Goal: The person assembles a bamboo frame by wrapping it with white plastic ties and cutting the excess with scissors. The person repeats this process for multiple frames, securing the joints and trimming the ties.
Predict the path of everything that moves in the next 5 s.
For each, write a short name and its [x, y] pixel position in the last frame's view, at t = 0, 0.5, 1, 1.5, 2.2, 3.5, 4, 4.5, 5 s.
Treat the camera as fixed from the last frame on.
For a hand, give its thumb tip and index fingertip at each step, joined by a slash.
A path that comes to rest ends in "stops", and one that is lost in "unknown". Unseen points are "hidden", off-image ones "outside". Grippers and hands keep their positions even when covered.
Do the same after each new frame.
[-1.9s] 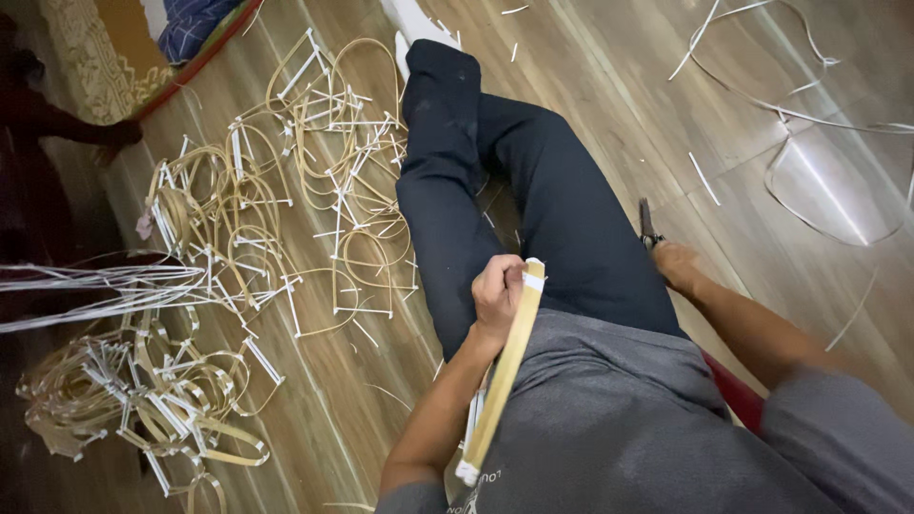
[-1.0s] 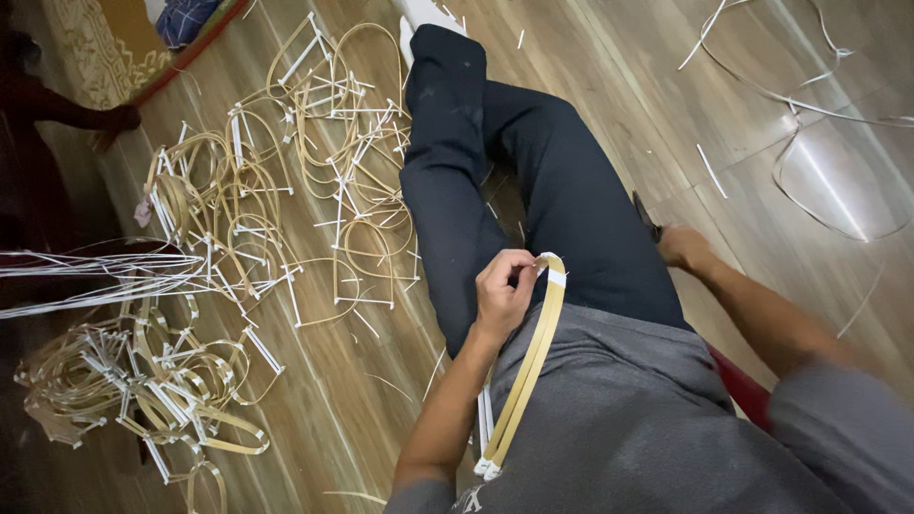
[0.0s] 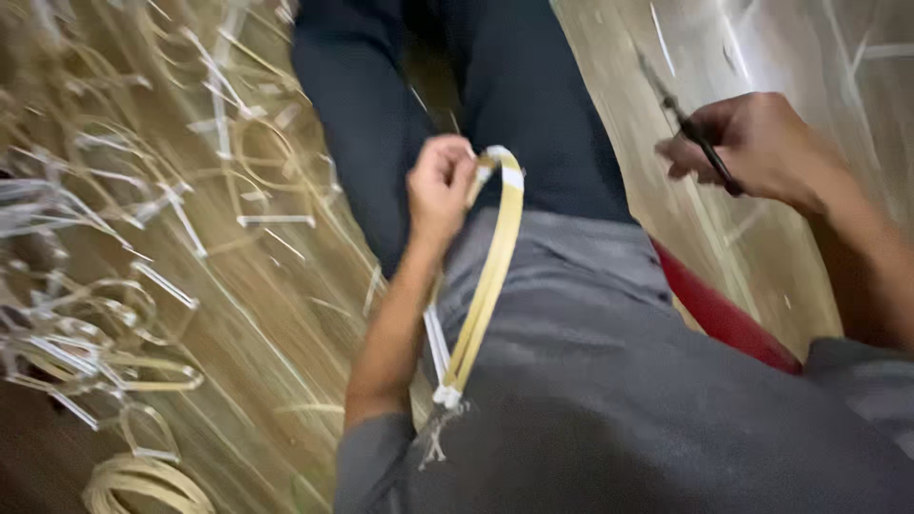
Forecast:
black scissors: [688, 126] [552, 233] [545, 215] [538, 210] [527, 198] [514, 161] [499, 163] [499, 160] [497, 156]
double bamboo frame with white ties: [478, 274] [478, 284] [476, 286] [474, 288] [472, 285] [465, 263] [490, 258] [492, 252] [486, 252]
left hand: [470, 157]/[467, 150] [480, 170]/[477, 167] [475, 175]/[475, 173] [476, 174]/[475, 173] [473, 172]/[478, 167] [476, 157]/[484, 166] [477, 153]/[481, 166] stops
right hand: [664, 152]/[673, 156] [548, 259]/[563, 276] [538, 238]/[551, 257] [535, 232]/[547, 250] [536, 226]/[562, 214] [498, 194]/[518, 171] [500, 181]/[509, 171] [497, 174]/[504, 163] [501, 176]/[514, 165]

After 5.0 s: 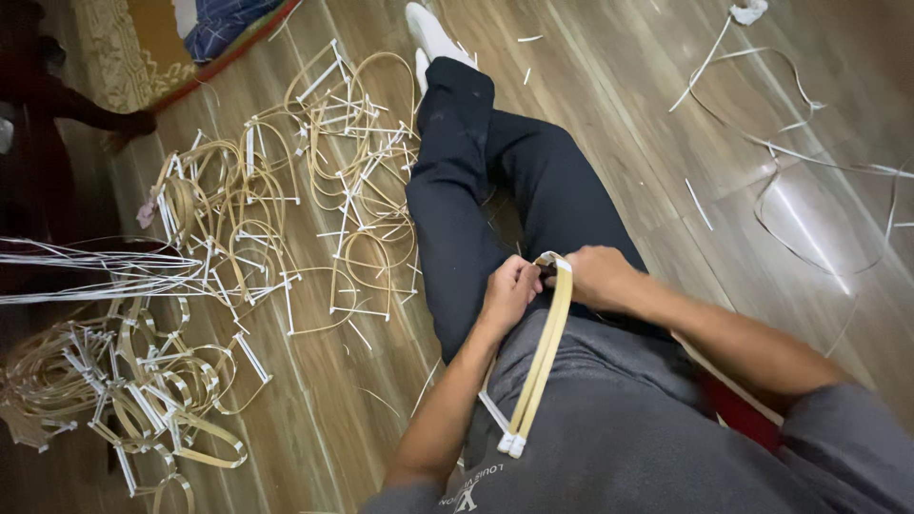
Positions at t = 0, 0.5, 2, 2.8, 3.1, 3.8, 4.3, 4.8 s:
black scissors: [550, 270] [640, 296] hidden hidden hidden hidden hidden [569, 322]
double bamboo frame with white ties: [534, 351] [500, 348] [518, 352] [520, 356] [520, 357] [518, 359] [509, 367] [505, 365]
left hand: [536, 265]/[537, 275] [492, 268]/[498, 275] [521, 254]/[515, 249] [516, 256]/[514, 257] [503, 248]/[502, 251] [512, 255]/[510, 250] [497, 264]/[498, 268] [471, 268]/[477, 270]
right hand: [552, 285]/[564, 280] [590, 282]/[599, 271] [523, 251]/[524, 224] [526, 255]/[525, 229] [523, 253]/[523, 227] [522, 258]/[522, 240] [508, 268]/[512, 248] [510, 271]/[511, 252]

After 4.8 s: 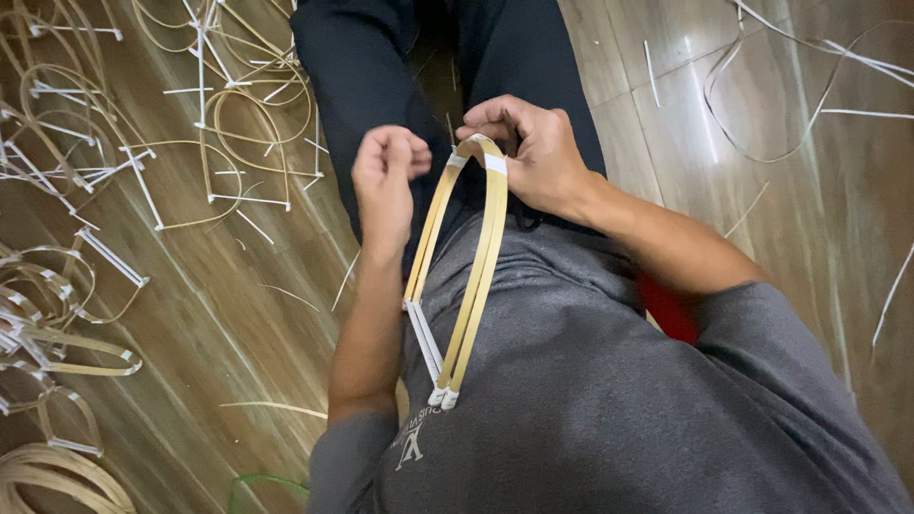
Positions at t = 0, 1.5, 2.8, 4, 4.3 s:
double bamboo frame with white ties: [460, 268] [12, 325] hidden hidden hidden
single bamboo arch with white crossbar: hidden hidden [256, 130] [268, 168] [258, 164]
single bamboo arch with white crossbar: hidden hidden [284, 149] [289, 151] [309, 182]
left hand: [410, 138]/[418, 140] [86, 308]/[43, 317] [294, 162]/[288, 162] [334, 186]/[324, 184] [332, 181]/[325, 180]
right hand: [467, 148]/[469, 120] [476, 135]/[477, 101] [574, 124]/[582, 109] [357, 159]/[335, 126] [336, 178]/[316, 153]

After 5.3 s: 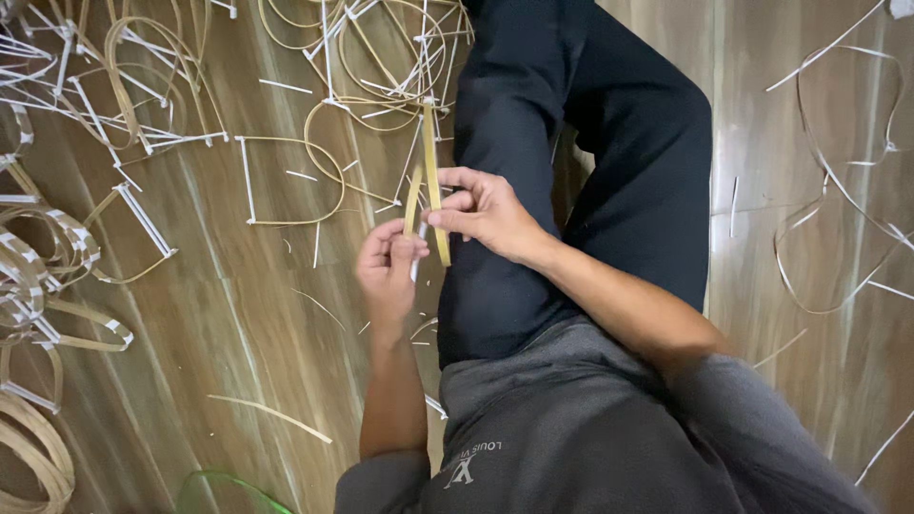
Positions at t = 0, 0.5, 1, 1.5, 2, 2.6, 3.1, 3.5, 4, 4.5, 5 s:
single bamboo arch with white crossbar: [431, 168] [449, 137] [454, 130] [449, 102] [448, 120] [424, 131] [413, 131] [411, 129] [415, 126] [413, 119] [414, 118]
single bamboo arch with white crossbar: [414, 214] [426, 204] [420, 199] [420, 168] [425, 189] [399, 192] [385, 173] [356, 158] [362, 163] [370, 164] [297, 74]
single bamboo arch with white crossbar: [350, 150] [350, 150] [350, 150] [346, 111] [342, 110] [361, 135] [365, 149] [383, 149] [385, 143] [390, 140] [393, 135]
left hand: [404, 237]/[404, 222] [434, 255]/[435, 248] [333, 128]/[310, 127] [338, 105]/[320, 109] [322, 111]/[324, 116] [364, 193]/[329, 154] [373, 200]/[357, 167] [375, 198]/[358, 170] [391, 213]/[360, 170] [388, 204]/[370, 179] [300, 157]/[271, 132]
right hand: [436, 217]/[429, 180] [434, 216]/[434, 178] [437, 213]/[437, 180] [427, 186]/[427, 153] [427, 194]/[424, 161] [405, 186]/[403, 157] [396, 187]/[392, 148] [396, 184]/[392, 145] [397, 179]/[393, 145] [395, 190]/[402, 139] [395, 191]/[405, 144]

